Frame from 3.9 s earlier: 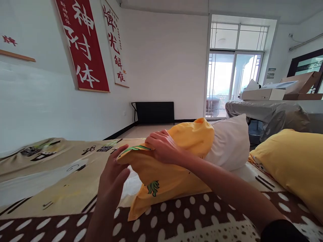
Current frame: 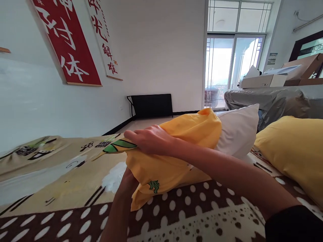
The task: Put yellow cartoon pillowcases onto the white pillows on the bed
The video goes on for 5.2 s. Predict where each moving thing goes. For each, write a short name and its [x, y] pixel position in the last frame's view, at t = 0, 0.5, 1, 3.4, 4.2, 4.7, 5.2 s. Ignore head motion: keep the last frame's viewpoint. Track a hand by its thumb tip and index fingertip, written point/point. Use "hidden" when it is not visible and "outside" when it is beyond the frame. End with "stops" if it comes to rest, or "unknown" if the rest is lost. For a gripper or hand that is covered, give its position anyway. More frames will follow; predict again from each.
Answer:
yellow cartoon pillowcase: [172, 161] [170, 162] [169, 160] [162, 150] [162, 153] [166, 150] [176, 147]
white pillow: [235, 133] [236, 134] [234, 133] [225, 147] [225, 147] [225, 147] [231, 146]
left hand: [144, 162]/[145, 157] [145, 169]/[146, 160] unknown
right hand: [135, 144]/[131, 144] [135, 149]/[129, 151] [133, 143]/[131, 143] unknown

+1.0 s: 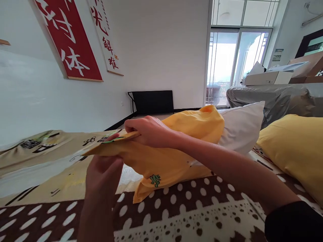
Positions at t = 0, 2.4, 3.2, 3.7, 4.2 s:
yellow cartoon pillowcase: [172, 155] [164, 146] [164, 149] [167, 145] [178, 143]
white pillow: [238, 129] [227, 144] [227, 144] [227, 144] [234, 142]

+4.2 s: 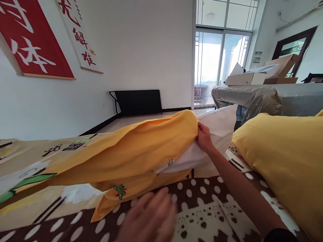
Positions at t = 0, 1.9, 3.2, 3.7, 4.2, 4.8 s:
yellow cartoon pillowcase: [139, 153] [169, 121] [175, 145] [164, 144] [169, 151] [168, 153]
white pillow: [198, 149] [186, 170] [168, 180] [180, 176] stops
right hand: [194, 125]/[190, 126] [204, 129]/[205, 132] [169, 172]/[158, 172] [198, 151]/[195, 155] [198, 143]/[191, 143] [199, 142]/[202, 145]

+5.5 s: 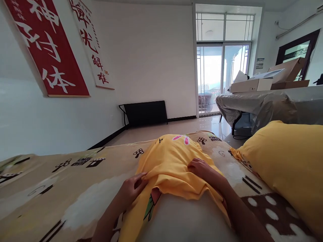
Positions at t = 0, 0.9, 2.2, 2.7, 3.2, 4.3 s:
left hand: [149, 179]/[150, 175] [142, 176]/[147, 173] [154, 178]/[152, 186] [148, 176]/[147, 174] [151, 175]/[149, 170] [137, 218]/[154, 204]
right hand: [191, 169]/[189, 170] [188, 169]/[189, 173] [184, 170]/[183, 169] [188, 162]/[184, 157] [187, 166]/[185, 158] [202, 190]/[195, 190]

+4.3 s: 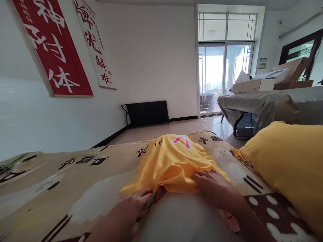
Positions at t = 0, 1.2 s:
yellow cartoon pillowcase: [173, 167] [167, 150]
left hand: [141, 213]/[157, 200] [127, 138]/[127, 139]

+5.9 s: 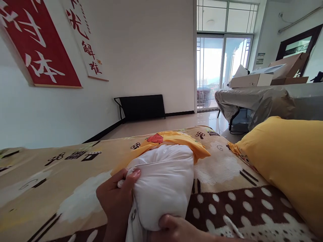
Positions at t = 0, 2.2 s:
yellow cartoon pillowcase: [169, 140] [166, 151]
white pillow: [164, 182] [175, 182]
left hand: [137, 169]/[127, 189] [161, 178]/[172, 164]
right hand: outside [182, 227]/[191, 217]

